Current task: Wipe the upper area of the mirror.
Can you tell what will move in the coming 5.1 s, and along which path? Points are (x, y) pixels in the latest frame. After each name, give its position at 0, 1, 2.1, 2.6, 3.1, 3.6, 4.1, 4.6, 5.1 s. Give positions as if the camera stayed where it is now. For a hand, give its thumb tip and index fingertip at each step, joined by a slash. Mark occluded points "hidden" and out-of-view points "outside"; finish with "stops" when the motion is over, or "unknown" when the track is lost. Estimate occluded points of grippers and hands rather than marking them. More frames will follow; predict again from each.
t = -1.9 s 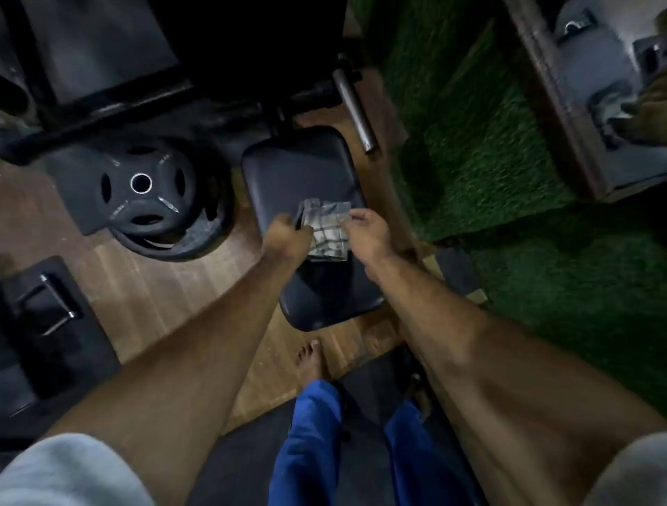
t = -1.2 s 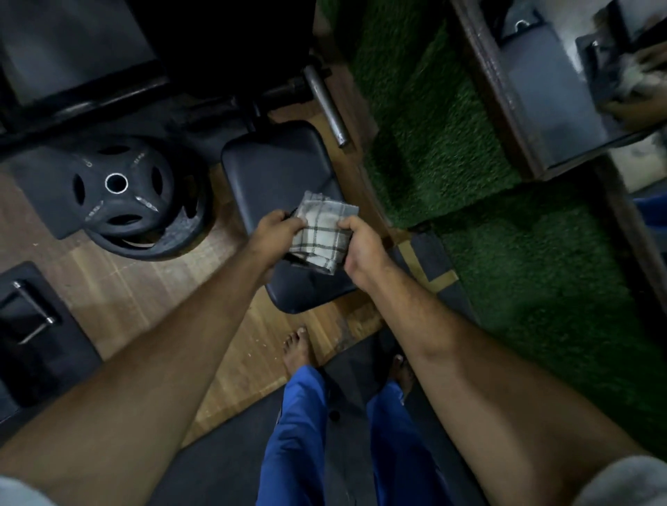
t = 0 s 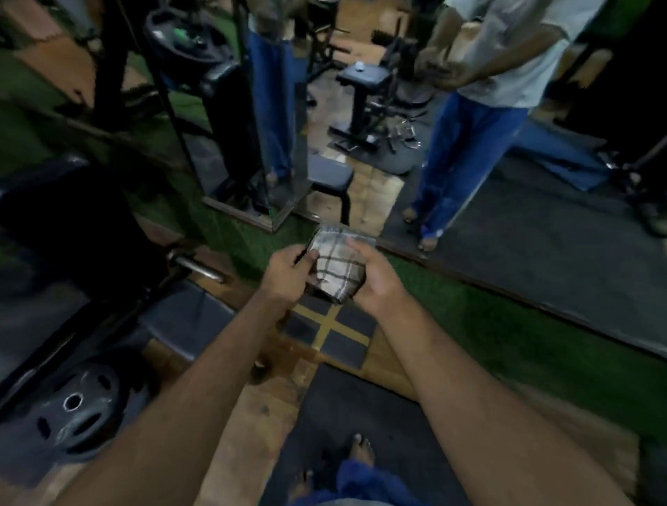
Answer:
folded grey checkered cloth: (339, 262) outside outside hidden hidden hidden hidden hidden hidden
left hand: (312, 252)/(315, 269) outside outside unknown
right hand: (341, 245)/(328, 250) outside outside unknown

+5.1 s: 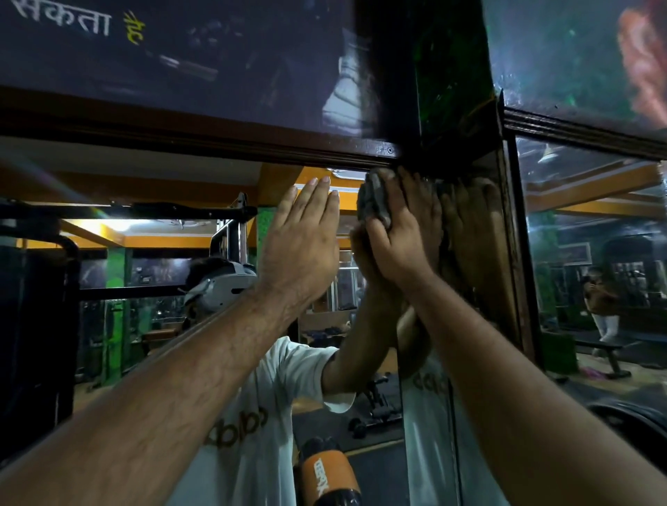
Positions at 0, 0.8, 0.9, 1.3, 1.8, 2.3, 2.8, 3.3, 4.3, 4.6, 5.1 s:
folded grey checkered cloth: (380, 203) (362, 236) (368, 226) (373, 204) (314, 200) (302, 203) (330, 205) (295, 231) (278, 182) (203, 199) (257, 219)
left hand: (333, 223)/(330, 184) (324, 237)/(320, 197) (320, 239)/(315, 197) (297, 230)/(292, 187) (260, 220)/(239, 177) (231, 221)/(219, 180) (229, 242)/(225, 202) (235, 242)/(224, 199) (144, 201)/(139, 154) (106, 205)/(119, 167) (119, 240)/(119, 187)
right hand: (370, 213)/(384, 166) (366, 242)/(359, 198) (374, 229)/(375, 190) (360, 206)/(379, 166) (291, 214)/(297, 164) (290, 216)/(291, 166) (312, 210)/(333, 164) (269, 250)/(284, 196) (257, 191)/(285, 144) (184, 223)/(197, 166) (225, 224)/(271, 184)

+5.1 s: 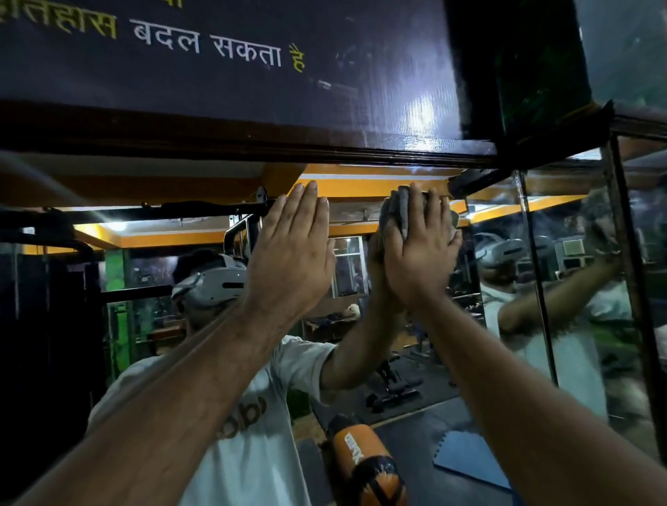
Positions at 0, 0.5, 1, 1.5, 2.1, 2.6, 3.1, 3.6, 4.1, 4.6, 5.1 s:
folded grey checkered cloth: (414, 214) (383, 243) (380, 201) (329, 191) (370, 211) (297, 211) (298, 190) (231, 193) (228, 257) (212, 213) (144, 200)
left hand: (331, 237)/(316, 195) (332, 234)/(318, 194) (292, 220)/(289, 178) (272, 217)/(261, 164) (267, 233)/(260, 191) (230, 239)/(222, 191) (192, 231)/(182, 177) (146, 239)/(127, 188) (113, 270)/(114, 215) (59, 257)/(51, 204) (50, 241)/(32, 187)
right hand: (393, 220)/(419, 184) (355, 261)/(366, 214) (366, 211)/(375, 169) (305, 199)/(312, 149) (351, 217)/(375, 180) (273, 225)/(284, 175) (276, 195)/(289, 149) (196, 205)/(216, 154) (206, 280)/(221, 225) (175, 218)/(211, 175) (119, 218)/(131, 165)

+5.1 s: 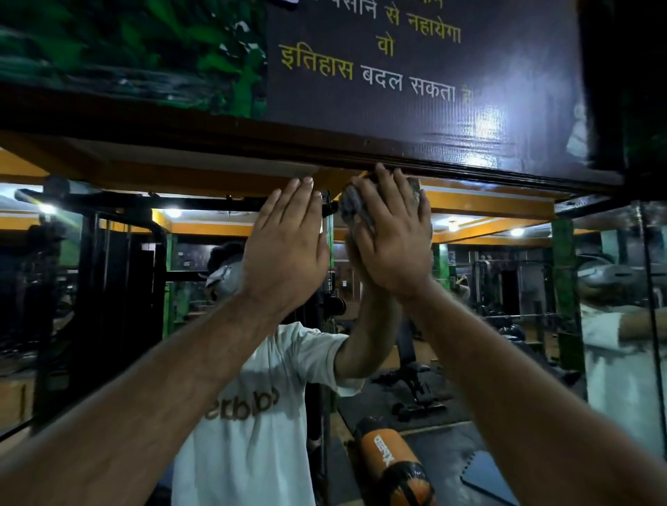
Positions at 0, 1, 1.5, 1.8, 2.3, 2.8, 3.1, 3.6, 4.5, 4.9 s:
folded grey checkered cloth: (375, 204) (376, 243) (381, 209) (345, 199) (334, 207) (303, 259) (252, 240) (283, 202) (257, 185) (251, 183)
left hand: (321, 229)/(308, 189) (321, 245)/(306, 206) (303, 238)/(290, 193) (281, 222)/(267, 177) (256, 240)/(250, 195) (227, 247)/(222, 204) (193, 244)/(188, 196) (173, 235)/(163, 179) (182, 213)/(163, 159) (129, 206)/(136, 161)
right hand: (360, 216)/(365, 177) (347, 261)/(346, 220) (359, 216)/(365, 178) (321, 211)/(327, 169) (307, 210)/(323, 170) (279, 269)/(295, 223) (222, 261)/(234, 215) (259, 204)/(291, 165) (230, 200)/(255, 150) (223, 195)/(251, 148)

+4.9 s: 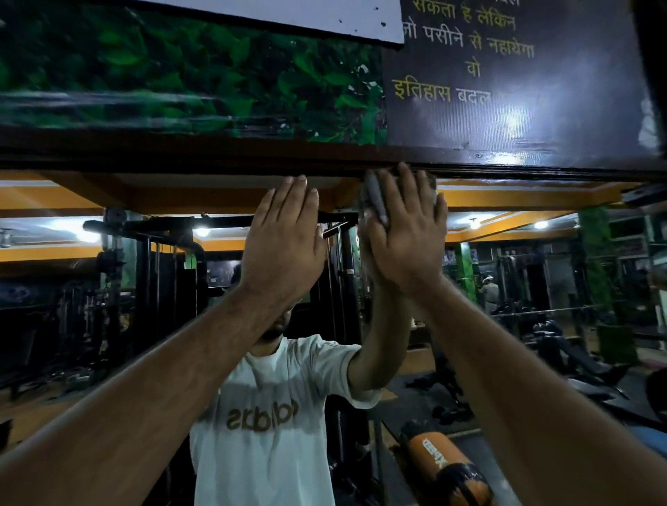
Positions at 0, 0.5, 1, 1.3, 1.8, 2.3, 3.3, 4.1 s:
folded grey checkered cloth: (394, 198) (356, 199) (349, 234) (317, 256) (316, 224) (289, 204) (277, 240) (232, 205)
left hand: (319, 225)/(307, 189) (295, 236)/(284, 194) (281, 253)/(276, 210) (254, 264)/(245, 220) (219, 256)/(205, 206) (212, 239)/(209, 192) (185, 253)/(171, 199) (109, 245)/(113, 197)
right hand: (373, 210)/(389, 170) (328, 211)/(346, 171) (340, 252)/(350, 208) (306, 278)/(313, 231) (291, 233)/(321, 195) (275, 212)/(290, 168) (261, 264)/(268, 216) (215, 215)/(236, 171)

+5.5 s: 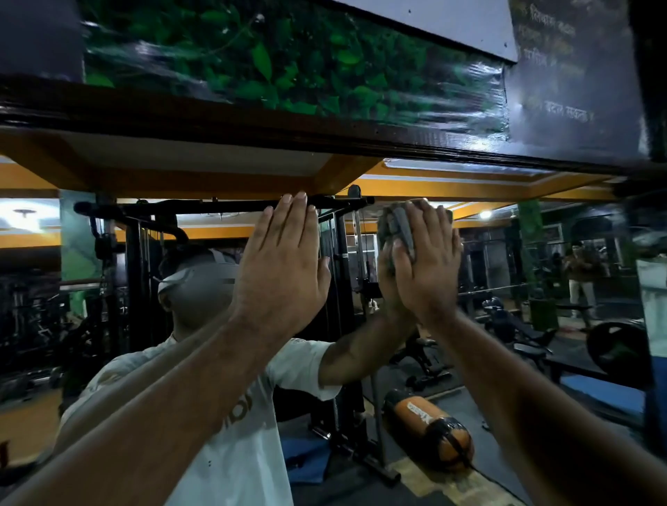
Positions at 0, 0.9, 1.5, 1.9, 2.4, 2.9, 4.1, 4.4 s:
folded grey checkered cloth: (410, 232) (349, 207) (358, 186) (326, 183) (330, 187) (270, 190) (223, 244) (194, 203)
left hand: (325, 254)/(307, 203) (319, 258)/(305, 204) (306, 242)/(290, 199) (276, 233)/(261, 185) (243, 243)/(229, 194) (219, 244)/(213, 196) (119, 275)/(98, 208) (99, 240)/(90, 184)
right hand: (400, 238)/(413, 201) (336, 218)/(347, 174) (335, 196)/(347, 154) (307, 197)/(314, 151) (314, 193)/(336, 152) (252, 206)/(263, 158) (204, 260)/(231, 208) (181, 219)/(196, 169)

